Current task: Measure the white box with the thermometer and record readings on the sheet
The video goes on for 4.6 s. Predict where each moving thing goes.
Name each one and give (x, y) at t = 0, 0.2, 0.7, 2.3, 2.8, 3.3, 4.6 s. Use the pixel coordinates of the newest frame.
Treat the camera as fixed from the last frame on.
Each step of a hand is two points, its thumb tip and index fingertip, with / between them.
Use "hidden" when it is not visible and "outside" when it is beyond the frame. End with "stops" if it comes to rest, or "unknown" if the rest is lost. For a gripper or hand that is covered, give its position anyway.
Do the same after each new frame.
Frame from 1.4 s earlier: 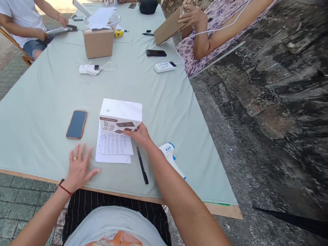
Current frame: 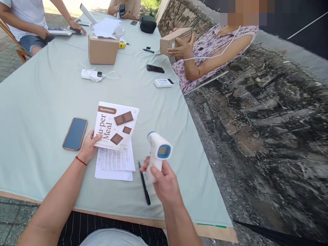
white Super Meal box: (116, 126) (114, 125) (115, 125) (111, 118) (114, 115) (117, 113) (117, 113)
white and blue infrared thermometer: (157, 155) (124, 158) (121, 151) (165, 156) (165, 160) stops
black pen: (145, 184) (145, 184) (145, 184) (145, 184) (145, 184) (157, 182) (150, 177)
left hand: (103, 134)/(103, 129) (101, 133)/(101, 130) (103, 134)/(101, 129) (104, 131)/(98, 121) unknown
right hand: (150, 166)/(148, 162) (118, 166)/(120, 161) (115, 156)/(116, 155) (160, 160)/(167, 155) (146, 173)/(151, 171) (151, 172)/(152, 165) (133, 166)/(132, 168)

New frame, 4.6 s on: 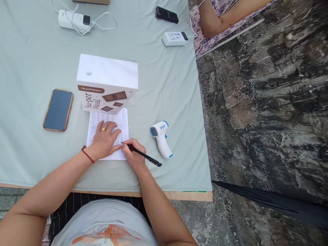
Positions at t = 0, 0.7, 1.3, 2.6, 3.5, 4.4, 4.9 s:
white Super Meal box: (107, 84) (107, 84) (107, 84) (107, 90) (107, 99) (110, 100) (110, 101)
white and blue infrared thermometer: (161, 138) (161, 138) (161, 138) (161, 138) (157, 132) (119, 113) (118, 113)
black pen: (142, 154) (142, 154) (143, 154) hidden (132, 143) stops
left hand: (119, 143)/(120, 133) (119, 144)/(120, 134) (120, 145)/(120, 133) (96, 114)/(81, 97) (96, 112)/(84, 98) stops
right hand: (126, 145)/(124, 147) (126, 145)/(125, 147) (127, 145)/(125, 146) (115, 110)/(118, 92) (150, 137)/(157, 132) (115, 117)/(112, 117) (114, 117)/(112, 118)

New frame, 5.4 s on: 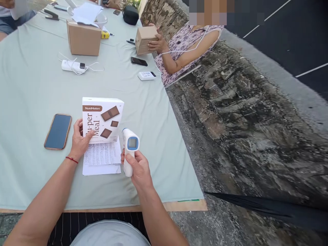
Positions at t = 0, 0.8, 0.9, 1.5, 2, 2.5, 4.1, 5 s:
white Super Meal box: (102, 120) (99, 117) (92, 112) (99, 112) stops
white and blue infrared thermometer: (130, 150) (144, 148) (145, 149) (147, 153) stops
black pen: (127, 158) (127, 158) (127, 158) (130, 159) (143, 163) (139, 165) (135, 164) (134, 168)
left hand: (94, 131)/(83, 119) (91, 131)/(80, 117) (89, 129)/(77, 115) (92, 130)/(79, 116) (114, 154)/(115, 150) (115, 160)/(115, 152) (115, 160)/(114, 151) (115, 156)/(114, 150)
right hand: (125, 153)/(123, 150) (137, 154)/(144, 148) (140, 153)/(146, 148) (128, 157)/(130, 149) (135, 156)/(133, 151) (123, 159)/(123, 161) (122, 160)/(122, 163) (127, 157)/(124, 155)

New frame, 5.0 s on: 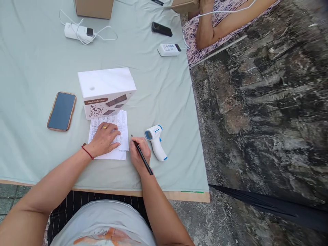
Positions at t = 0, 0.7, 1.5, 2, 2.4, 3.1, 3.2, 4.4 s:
white Super Meal box: (106, 93) (106, 92) (112, 106) (113, 106) (113, 106) (111, 105) (110, 104) (107, 93)
white and blue infrared thermometer: (156, 141) (156, 141) (132, 117) (127, 114) (127, 113) (146, 134) (153, 141) (155, 140)
black pen: (142, 156) (133, 158) (133, 158) (133, 158) (133, 158) (133, 158) (133, 158) (135, 150)
left hand: (119, 141)/(119, 135) (101, 114)/(84, 96) (100, 114)/(95, 106) (101, 116)/(95, 108) (102, 116)/(95, 107) (102, 116)/(94, 106) (102, 115)/(94, 106) (97, 112)/(84, 95)
right hand: (132, 143)/(129, 140) (143, 142)/(138, 134) (129, 120)/(125, 125) (123, 112)/(120, 116) (124, 112)/(120, 116) (141, 136)/(137, 136) (147, 143)/(143, 142) (132, 145)/(132, 140)

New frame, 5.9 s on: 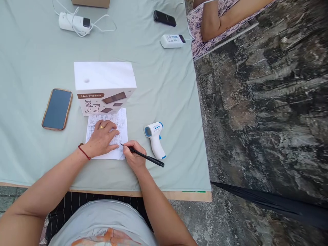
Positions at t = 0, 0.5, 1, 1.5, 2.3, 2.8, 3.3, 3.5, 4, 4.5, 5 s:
white Super Meal box: (105, 88) (105, 88) (105, 88) (105, 88) (105, 88) (105, 88) (104, 91) (104, 92) (113, 106) stops
white and blue infrared thermometer: (155, 139) (155, 139) (155, 139) (155, 139) (155, 139) (155, 139) (152, 134) (152, 131) (126, 117) stops
black pen: (143, 155) (141, 156) (142, 155) (142, 155) (143, 157) (128, 147) (127, 163) stops
left hand: (117, 145)/(117, 135) (117, 145)/(118, 135) (117, 145)/(118, 135) (117, 145)/(117, 135) (117, 145)/(118, 135) (90, 114)/(71, 101) unknown
right hand: (126, 147)/(124, 149) (126, 147)/(124, 149) (125, 147)/(125, 149) (126, 147)/(125, 150) (127, 147)/(126, 149) (137, 139)/(128, 129) (146, 140)/(154, 133) (146, 136)/(150, 132) (125, 118)/(120, 122) stops

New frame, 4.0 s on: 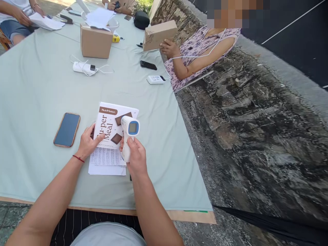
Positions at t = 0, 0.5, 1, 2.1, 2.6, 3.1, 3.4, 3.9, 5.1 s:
white Super Meal box: (115, 126) (116, 125) (116, 126) (110, 123) (102, 110) stops
white and blue infrared thermometer: (129, 135) (127, 134) (127, 136) (148, 153) (152, 151) (155, 156) stops
black pen: (131, 176) (131, 176) (131, 176) (131, 176) (131, 176) (138, 165) (142, 165) (148, 165) (144, 167)
left hand: (105, 134)/(101, 125) (106, 133)/(101, 127) (106, 134)/(101, 125) (106, 134)/(99, 124) (100, 129)/(86, 113) (98, 129)/(81, 113) (117, 150)/(116, 144) (119, 162)/(119, 153) (119, 162)/(119, 153)
right hand: (127, 136)/(123, 140) (126, 136)/(122, 139) (126, 137)/(122, 139) (143, 157)/(146, 153) (144, 155)/(148, 152) (137, 159)/(135, 151) (139, 159)/(141, 153) (129, 162)/(129, 162) (126, 164)/(126, 166)

